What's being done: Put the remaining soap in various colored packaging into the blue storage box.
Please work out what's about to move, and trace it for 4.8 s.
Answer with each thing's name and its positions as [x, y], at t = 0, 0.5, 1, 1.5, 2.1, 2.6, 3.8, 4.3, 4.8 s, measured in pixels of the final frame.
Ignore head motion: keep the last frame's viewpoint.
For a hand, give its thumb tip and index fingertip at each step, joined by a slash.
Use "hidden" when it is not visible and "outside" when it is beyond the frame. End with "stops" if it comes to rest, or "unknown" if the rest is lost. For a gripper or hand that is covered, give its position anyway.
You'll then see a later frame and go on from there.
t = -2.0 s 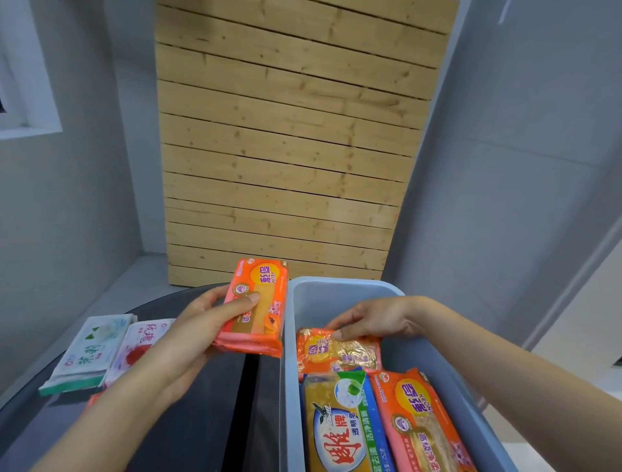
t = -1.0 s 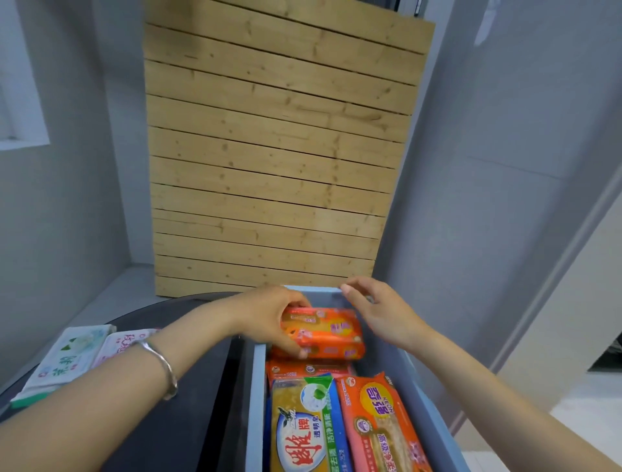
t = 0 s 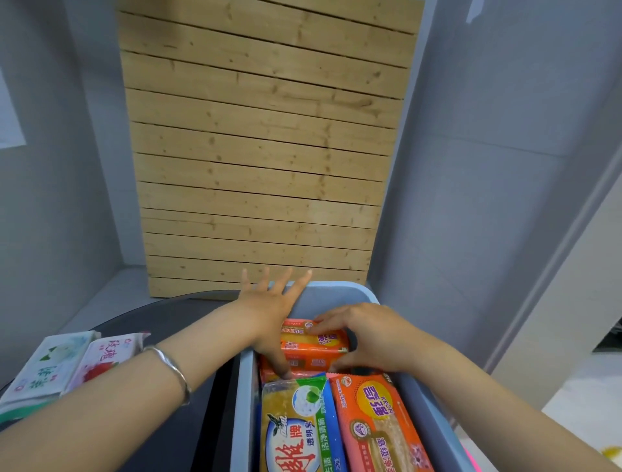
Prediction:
orange packaged soap bar: [313, 345] [308, 336] [304, 337] [299, 354] stops
orange packaged soap bar: [80, 471] [80, 471] [80, 471] [80, 471] [103, 374] [303, 281] [310, 323] [331, 320] [331, 320]
white and green packaged soap: [47, 372] [47, 372] [47, 372] [47, 372] [47, 372] [47, 372] [47, 372] [47, 372] [62, 366]
left hand: [289, 370]/[312, 266] [294, 359]/[311, 269] [306, 345]/[298, 260] [64, 382]/[51, 368] [21, 400]/[19, 380] [250, 280]/[251, 251] [289, 338]/[290, 326] [69, 355]/[74, 329] [55, 370]/[62, 363]
right hand: [321, 364]/[300, 322] [319, 356]/[298, 312] [321, 348]/[315, 304] [88, 368]/[129, 341] [52, 412]/[75, 369] [306, 307]/[294, 267] [327, 321]/[317, 343] [110, 305]/[123, 311] [102, 360]/[129, 369]

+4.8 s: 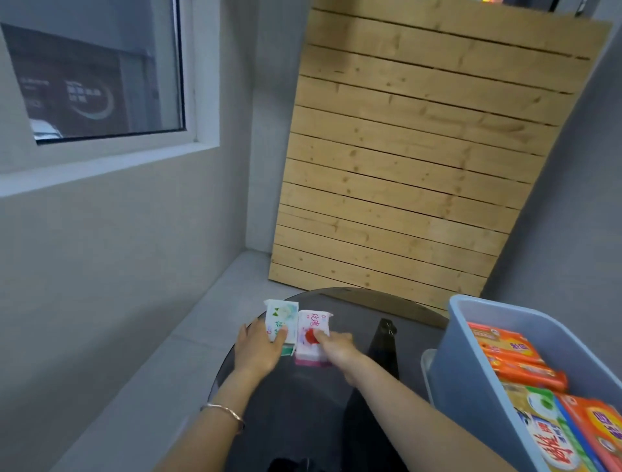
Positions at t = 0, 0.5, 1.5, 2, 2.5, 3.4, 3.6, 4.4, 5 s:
white and green packaged soap: [281, 324] [291, 320] [520, 339] [522, 349] [372, 338] stops
white and pink rose packaged soap: [312, 337] [327, 337] [575, 356] [580, 360] [426, 340] stops
blue storage box: [520, 394] [520, 394] [520, 394] [520, 394] [542, 410] [563, 396] [484, 393] [408, 408] [418, 445]
white box lid with handle: [428, 365] [428, 365] [428, 365] [428, 365] [428, 365] [428, 365] [428, 365] [428, 365] [485, 448]
left hand: [283, 326]/[277, 322] [287, 311]/[274, 309] [508, 319]/[475, 290] [510, 341]/[491, 310] [508, 347]/[487, 341] [499, 321]/[476, 294] [431, 322]/[415, 295] [358, 338]/[350, 324] [533, 334]/[471, 292]
right hand: [315, 327]/[320, 339] [328, 326]/[337, 321] [548, 335]/[541, 342] [544, 349]/[524, 322] [617, 390]/[585, 358] outside/[597, 331] [556, 382]/[518, 328] [443, 377]/[432, 344] outside

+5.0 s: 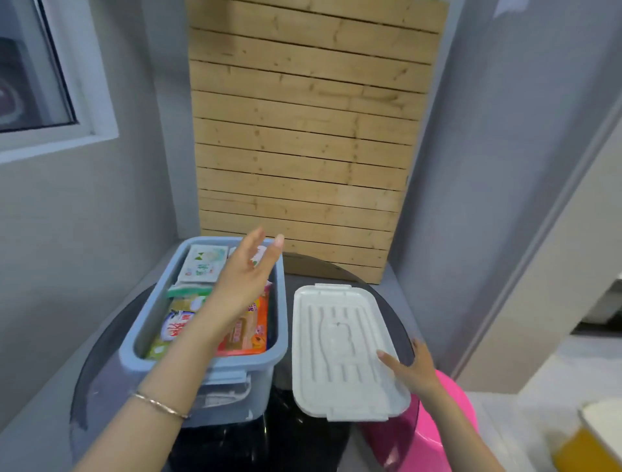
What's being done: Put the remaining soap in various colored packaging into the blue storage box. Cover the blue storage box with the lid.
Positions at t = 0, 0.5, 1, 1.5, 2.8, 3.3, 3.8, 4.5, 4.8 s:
blue storage box: [211, 321] [211, 321] [211, 321] [211, 321] [211, 321] [263, 351] [283, 317] [273, 313] [269, 313]
white box lid with handle: [345, 350] [397, 348] [337, 265] hidden [189, 299] [246, 272] [285, 257] [281, 253] [268, 252]
left hand: [278, 235]/[263, 219] [316, 264]/[299, 246] [268, 237]/[284, 238] [92, 132]/[192, 139] [183, 282]/[191, 293] [221, 278]/[227, 281] [248, 264]/[232, 285] [223, 246]/[227, 249] [215, 258]/[224, 263]
right hand: [376, 354]/[394, 345] [442, 349]/[431, 363] [410, 241]/[414, 226] [175, 174]/[164, 130] [268, 282]/[273, 270] [326, 275]/[309, 276] [344, 285]/[359, 270] [336, 287]/[350, 255] [339, 267]/[334, 247]

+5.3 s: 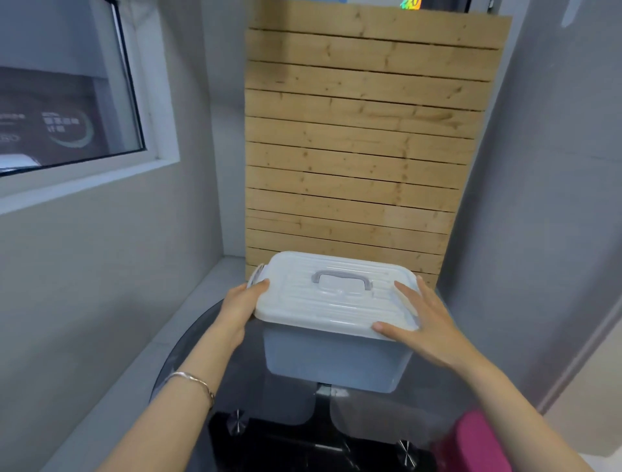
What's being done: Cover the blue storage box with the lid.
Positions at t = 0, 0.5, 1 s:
left hand: [268, 283]/[267, 286] [264, 279]/[270, 278] [314, 275]/[305, 262]

